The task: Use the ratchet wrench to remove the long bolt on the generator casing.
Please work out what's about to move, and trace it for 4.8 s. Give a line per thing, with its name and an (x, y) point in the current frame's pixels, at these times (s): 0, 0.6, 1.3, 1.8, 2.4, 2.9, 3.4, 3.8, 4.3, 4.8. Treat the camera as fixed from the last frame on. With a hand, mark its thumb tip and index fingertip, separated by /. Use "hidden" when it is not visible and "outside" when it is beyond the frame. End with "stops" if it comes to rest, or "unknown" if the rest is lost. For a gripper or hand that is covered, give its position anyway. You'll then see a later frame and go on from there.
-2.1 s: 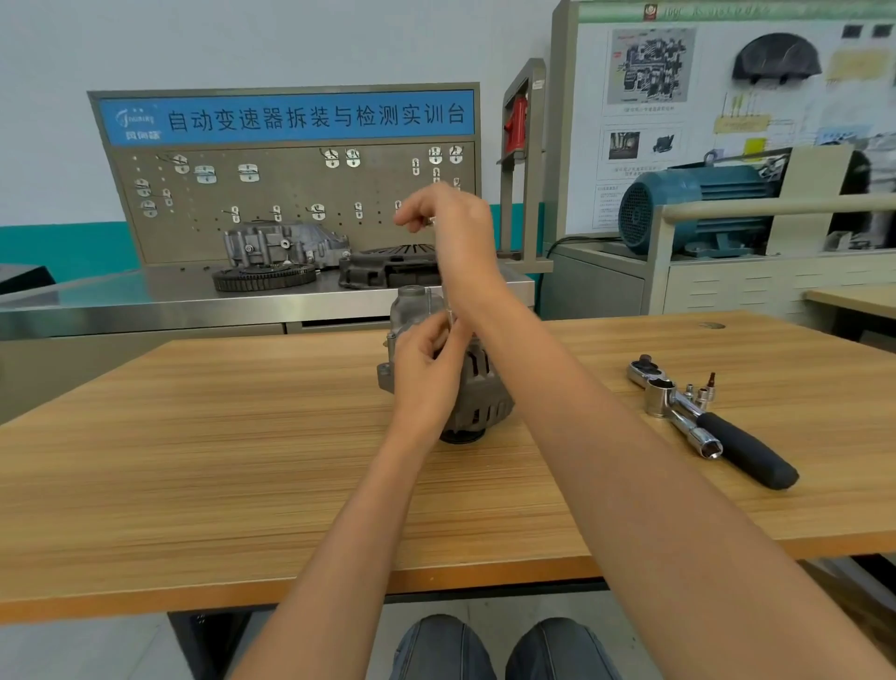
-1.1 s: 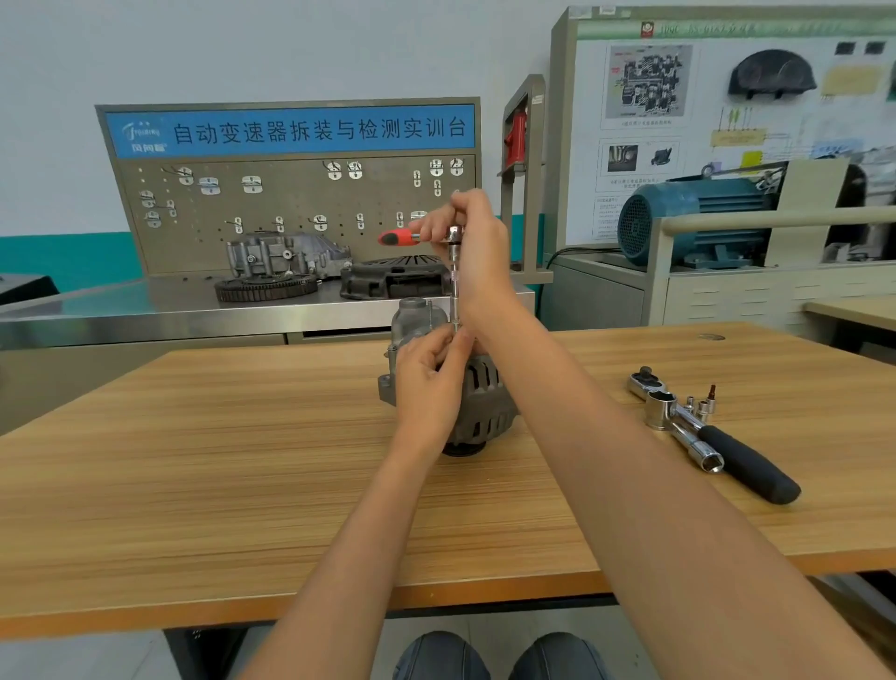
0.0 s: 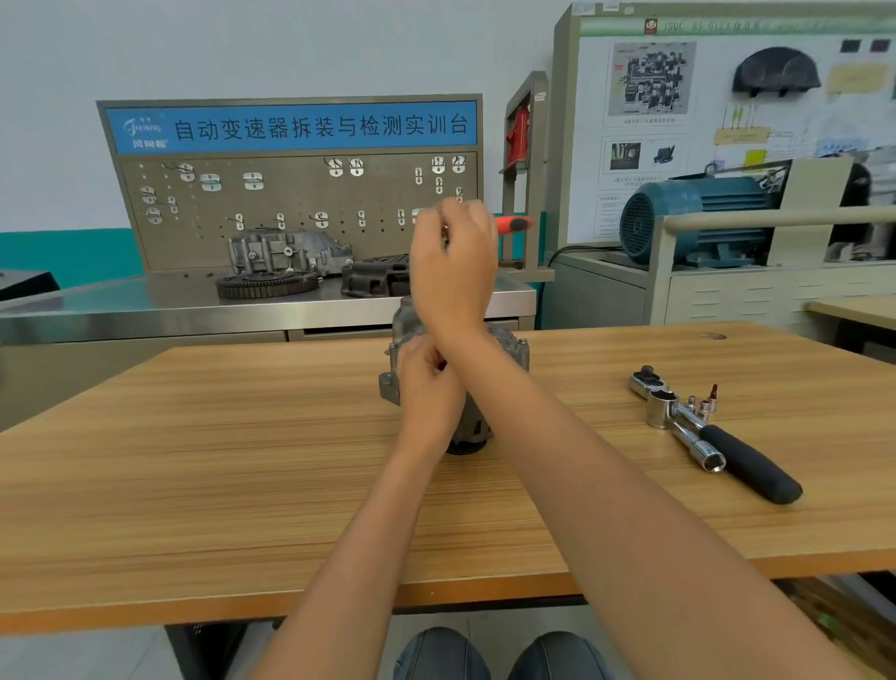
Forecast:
red-handled ratchet wrench with extension: (501, 226) (513, 224) (501, 226) (442, 235) (446, 233) (500, 219) (452, 231) (489, 231) (534, 231) (517, 224)
left hand: (463, 348)/(468, 353) (455, 355)/(466, 363) (457, 355)/(463, 372) (462, 324)/(492, 340) (469, 325)/(473, 344) (461, 356)/(462, 375) (462, 346)/(471, 366) (469, 332)/(474, 353) (466, 354)/(469, 373) (458, 355)/(461, 371)
right hand: (430, 215)/(417, 240) (428, 234)/(427, 239) (429, 225)/(422, 240) (445, 202)/(438, 226) (445, 203)/(433, 236) (426, 214)/(420, 246) (429, 217)/(420, 244) (445, 215)/(439, 243) (435, 233)/(439, 238) (429, 227)/(428, 240)

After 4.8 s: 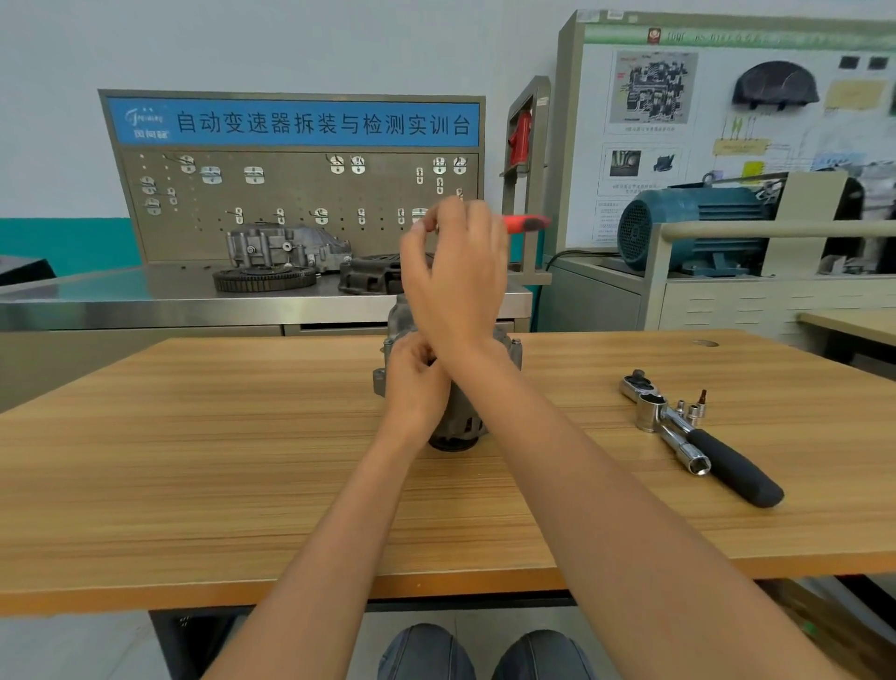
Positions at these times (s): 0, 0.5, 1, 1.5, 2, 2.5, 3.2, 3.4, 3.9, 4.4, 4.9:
red-handled ratchet wrench with extension: (512, 224) (477, 228) (441, 231) (458, 229) (518, 222) (440, 231) (428, 226) (513, 224) (499, 223) (440, 231) (443, 231)
left hand: (452, 352)/(454, 367) (457, 338)/(474, 357) (459, 325)/(484, 340) (461, 339)/(467, 359) (451, 354)/(465, 359) (459, 328)/(467, 351) (456, 337)/(469, 362) (451, 355)/(458, 374) (452, 352)/(452, 375) (459, 328)/(485, 343) (460, 326)/(486, 347)
right hand: (426, 225)/(425, 237) (442, 209)/(419, 236) (447, 199)/(431, 228) (439, 213)/(430, 237) (429, 230)/(428, 238) (433, 211)/(418, 229) (438, 211)/(416, 234) (421, 227)/(424, 237) (430, 226)/(424, 236) (441, 204)/(426, 222) (440, 200)/(427, 226)

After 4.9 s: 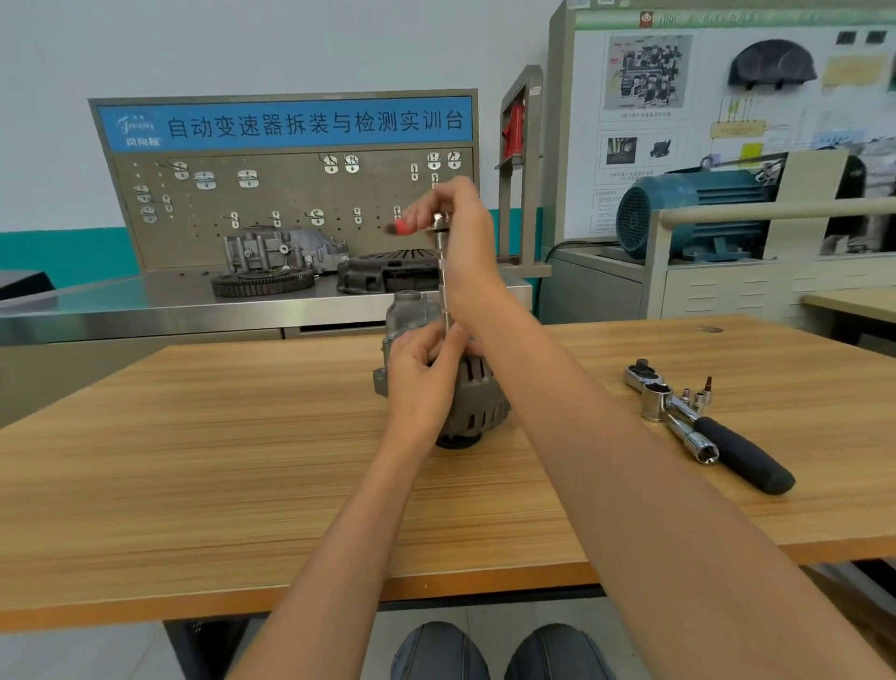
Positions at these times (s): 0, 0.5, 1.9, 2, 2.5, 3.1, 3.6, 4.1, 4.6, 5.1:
red-handled ratchet wrench with extension: (437, 226) (497, 213) (517, 223) (455, 219) (448, 220) (438, 219) (516, 214) (432, 224) (510, 217) (434, 223)
left hand: (458, 322)/(485, 342) (456, 346)/(446, 367) (450, 353)/(451, 367) (457, 340)/(462, 363) (453, 340)/(462, 361) (459, 322)/(478, 344) (454, 345)/(447, 367) (459, 320)/(482, 333) (449, 351)/(440, 368) (459, 319)/(477, 348)
right hand: (433, 194)/(420, 222) (414, 216)/(412, 230) (432, 227)/(434, 224) (434, 213)/(427, 226) (428, 210)/(415, 230) (452, 198)/(423, 180) (440, 194)/(432, 196) (431, 216)/(425, 202) (440, 192)/(429, 206) (429, 216)/(429, 204)

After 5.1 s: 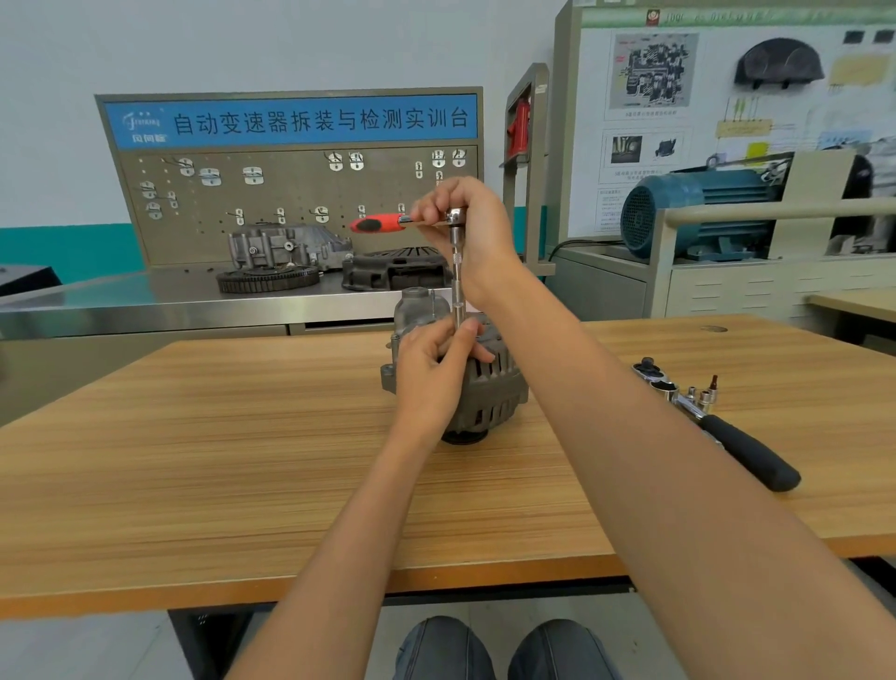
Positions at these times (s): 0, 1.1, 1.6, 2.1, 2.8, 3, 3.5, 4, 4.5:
red-handled ratchet wrench with extension: (445, 220) (516, 214) (475, 218) (433, 223) (425, 222) (443, 214) (434, 220) (433, 217) (523, 214)
left hand: (468, 315)/(486, 344) (462, 346)/(469, 364) (460, 333)/(466, 357) (466, 317)/(482, 344) (467, 318)/(483, 343) (461, 338)/(458, 360) (467, 323)/(482, 343) (470, 324)/(486, 341) (456, 348)/(448, 363)
right hand: (440, 213)/(441, 201) (454, 198)/(438, 204) (449, 201)/(425, 212) (419, 209)/(410, 208) (421, 214)/(412, 219) (434, 201)/(409, 218) (431, 211)/(419, 213) (437, 207)/(423, 220) (447, 195)/(437, 204)

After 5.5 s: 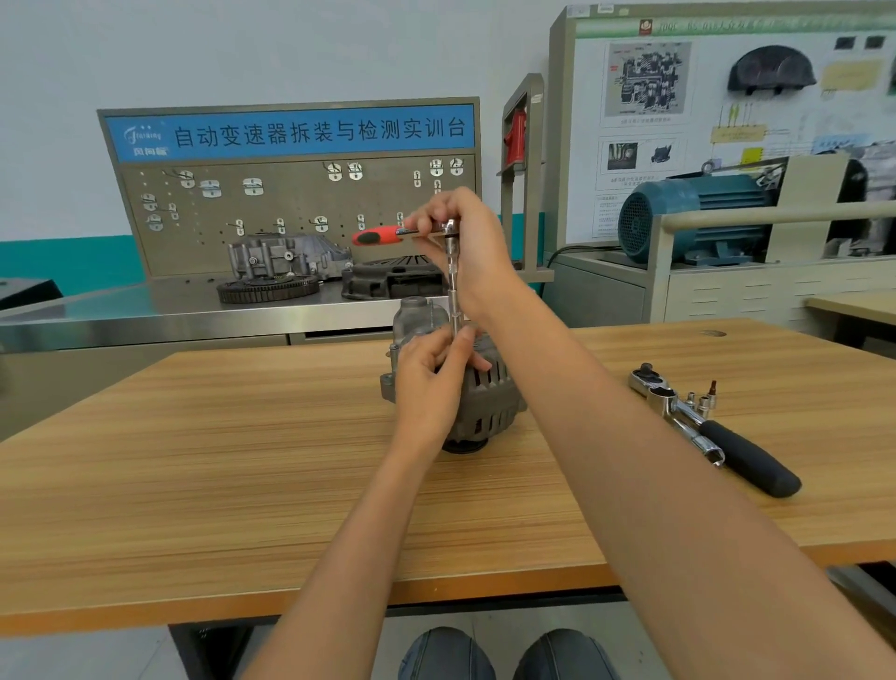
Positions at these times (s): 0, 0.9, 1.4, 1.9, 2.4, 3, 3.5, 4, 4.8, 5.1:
red-handled ratchet wrench with extension: (441, 233) (496, 221) (438, 233) (445, 232) (469, 301) (496, 215) (440, 234) (423, 232) (436, 230) (441, 229)
left hand: (465, 325)/(483, 352) (453, 351)/(451, 370) (462, 325)/(487, 337) (464, 325)/(487, 336) (470, 324)/(491, 343) (453, 352)/(475, 372) (462, 323)/(488, 335) (461, 329)/(488, 345) (461, 331)/(487, 357) (461, 326)/(486, 345)
right hand: (437, 216)/(438, 215) (443, 211)/(420, 228) (434, 220)/(435, 214) (440, 216)/(432, 226) (491, 206)/(472, 229) (436, 208)/(420, 234) (439, 217)/(438, 214) (434, 218)/(429, 226) stops

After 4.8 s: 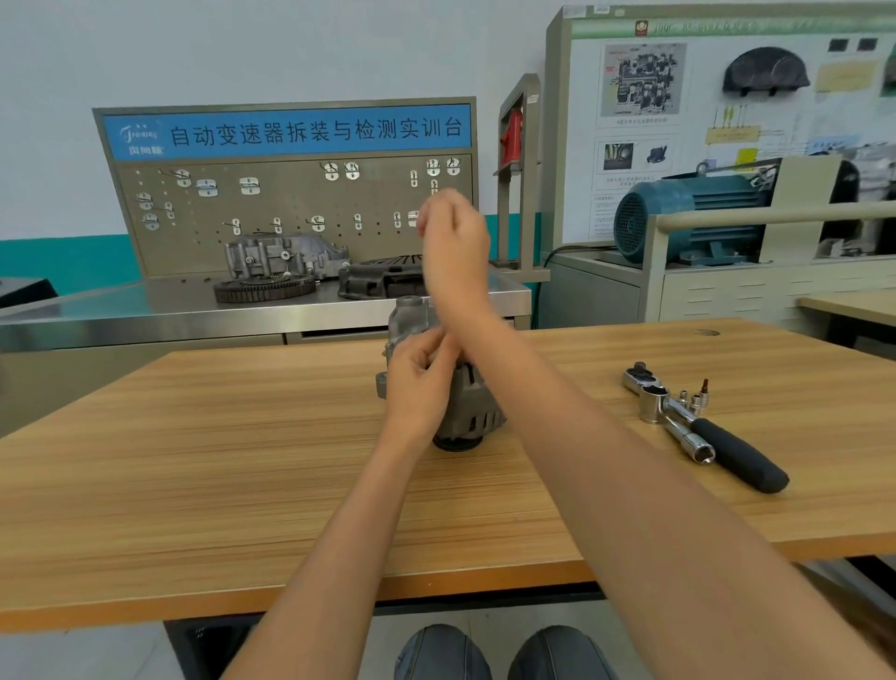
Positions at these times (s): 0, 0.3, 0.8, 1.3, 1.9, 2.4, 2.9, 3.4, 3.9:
red-handled ratchet wrench with extension: (430, 229) (435, 229) (438, 233) (400, 234) (433, 232) (430, 233) (437, 232) (440, 232) (449, 264)
left hand: (456, 330)/(481, 355) (455, 324)/(480, 343) (460, 322)/(482, 326) (458, 328)/(477, 341) (459, 325)/(482, 336) (459, 326)/(482, 335) (465, 325)/(487, 337) (465, 321)/(489, 334) (464, 326)/(489, 330)
right hand: (437, 213)/(420, 231) (431, 217)/(425, 227) (431, 217)/(426, 222) (409, 218)/(403, 231) (430, 219)/(429, 219) (425, 219)/(420, 219) (428, 220)/(425, 220) (433, 220)/(428, 220) (444, 214)/(433, 224)

